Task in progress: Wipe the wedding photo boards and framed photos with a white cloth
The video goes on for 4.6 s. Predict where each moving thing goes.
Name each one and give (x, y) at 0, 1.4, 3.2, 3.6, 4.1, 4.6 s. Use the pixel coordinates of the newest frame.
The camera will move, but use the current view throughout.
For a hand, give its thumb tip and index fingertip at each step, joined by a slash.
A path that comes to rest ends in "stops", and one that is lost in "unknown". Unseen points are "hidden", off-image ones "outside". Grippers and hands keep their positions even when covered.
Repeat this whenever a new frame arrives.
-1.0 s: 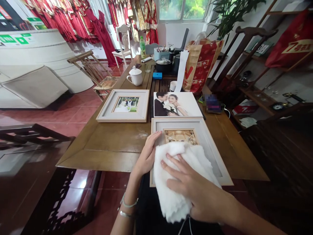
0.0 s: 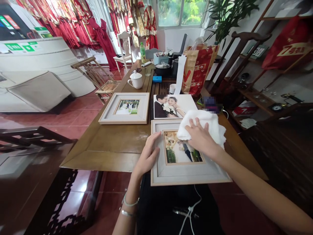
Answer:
white cloth: (202, 129) (184, 125) (208, 159) (204, 131) (179, 166) (205, 132)
left hand: (158, 148)/(163, 134) (158, 149)/(165, 146) (156, 145)/(165, 138) stops
right hand: (191, 139)/(186, 131) (181, 139)/(170, 130) (213, 178)/(201, 175) (202, 147)/(194, 141) (178, 189)/(165, 179) (197, 145)/(189, 137)

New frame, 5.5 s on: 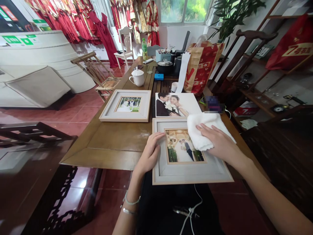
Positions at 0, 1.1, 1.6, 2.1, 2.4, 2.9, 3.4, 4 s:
white cloth: (208, 131) (218, 133) (211, 127) (229, 163) (210, 175) (206, 126) (202, 168) (185, 158)
right hand: (204, 143)/(195, 135) (222, 145)/(212, 129) (207, 139)/(197, 135) (231, 186)/(205, 172) (210, 196)/(190, 172) (196, 137)/(189, 130) (215, 184)/(188, 171) (183, 179)/(168, 171)

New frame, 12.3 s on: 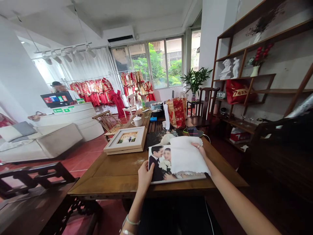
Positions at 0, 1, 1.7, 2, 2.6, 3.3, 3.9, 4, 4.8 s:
white cloth: hidden (188, 157) (186, 156) (186, 156) (185, 156) (195, 150) (187, 149) (186, 154) (183, 147)
left hand: (156, 163)/(153, 162) (151, 151)/(151, 155) (154, 153)/(153, 149) (158, 165)/(158, 154) (159, 165)/(159, 159) (162, 168)/(162, 158) stops

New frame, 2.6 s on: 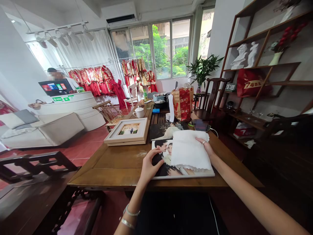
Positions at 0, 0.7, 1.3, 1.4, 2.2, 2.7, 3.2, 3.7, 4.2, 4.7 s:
white cloth: (190, 150) (204, 145) (193, 143) (193, 148) (189, 141) (197, 161) (186, 162) (191, 143) (175, 170) (183, 143)
left hand: (163, 159)/(163, 153) (166, 163)/(166, 152) (166, 163)/(165, 149) (166, 162)/(165, 150) (165, 162)/(166, 150) (165, 162)/(165, 151) (160, 158)/(163, 150) (157, 159)/(162, 150) (154, 152)/(159, 148) (161, 160)/(164, 151)
right hand: (194, 136)/(191, 137) (207, 156)/(206, 147) (187, 154)/(179, 142) (189, 162)/(178, 149) (183, 151)/(176, 141) (198, 174)/(184, 158) (185, 177)/(169, 160) (184, 154)/(179, 143) (170, 190)/(159, 167) (176, 151)/(171, 147)

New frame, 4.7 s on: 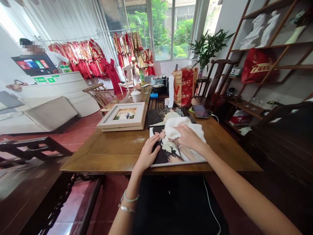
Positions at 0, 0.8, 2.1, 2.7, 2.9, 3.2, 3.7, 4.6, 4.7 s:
white cloth: (183, 130) (200, 132) (208, 154) (193, 148) (202, 155) (195, 128) (197, 156) (196, 147) (196, 136)
right hand: (176, 138)/(171, 133) (200, 144)/(189, 132) (210, 170)/(196, 153) (193, 165)/(176, 147) (204, 170)/(188, 153) (192, 140)/(183, 127) (201, 170)/(181, 153) (199, 163)/(182, 146) (192, 150)/(183, 135)

